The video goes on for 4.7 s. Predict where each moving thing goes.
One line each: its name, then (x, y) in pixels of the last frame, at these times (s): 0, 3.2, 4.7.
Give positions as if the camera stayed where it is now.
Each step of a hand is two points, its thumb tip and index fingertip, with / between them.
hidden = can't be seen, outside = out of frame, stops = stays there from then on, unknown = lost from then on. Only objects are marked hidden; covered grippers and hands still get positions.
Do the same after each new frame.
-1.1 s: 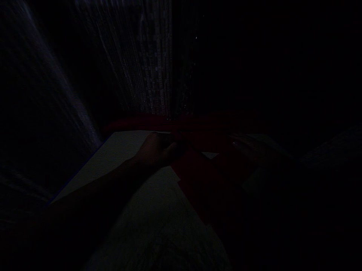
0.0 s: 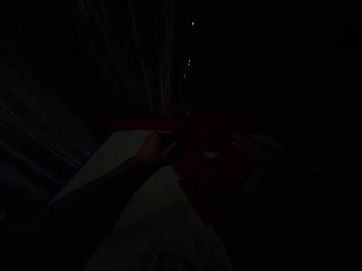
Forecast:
red fabric piece: (202, 175) (196, 163) (196, 155)
left hand: (180, 144)/(175, 153) (217, 236)/(244, 208) (194, 132)/(204, 135)

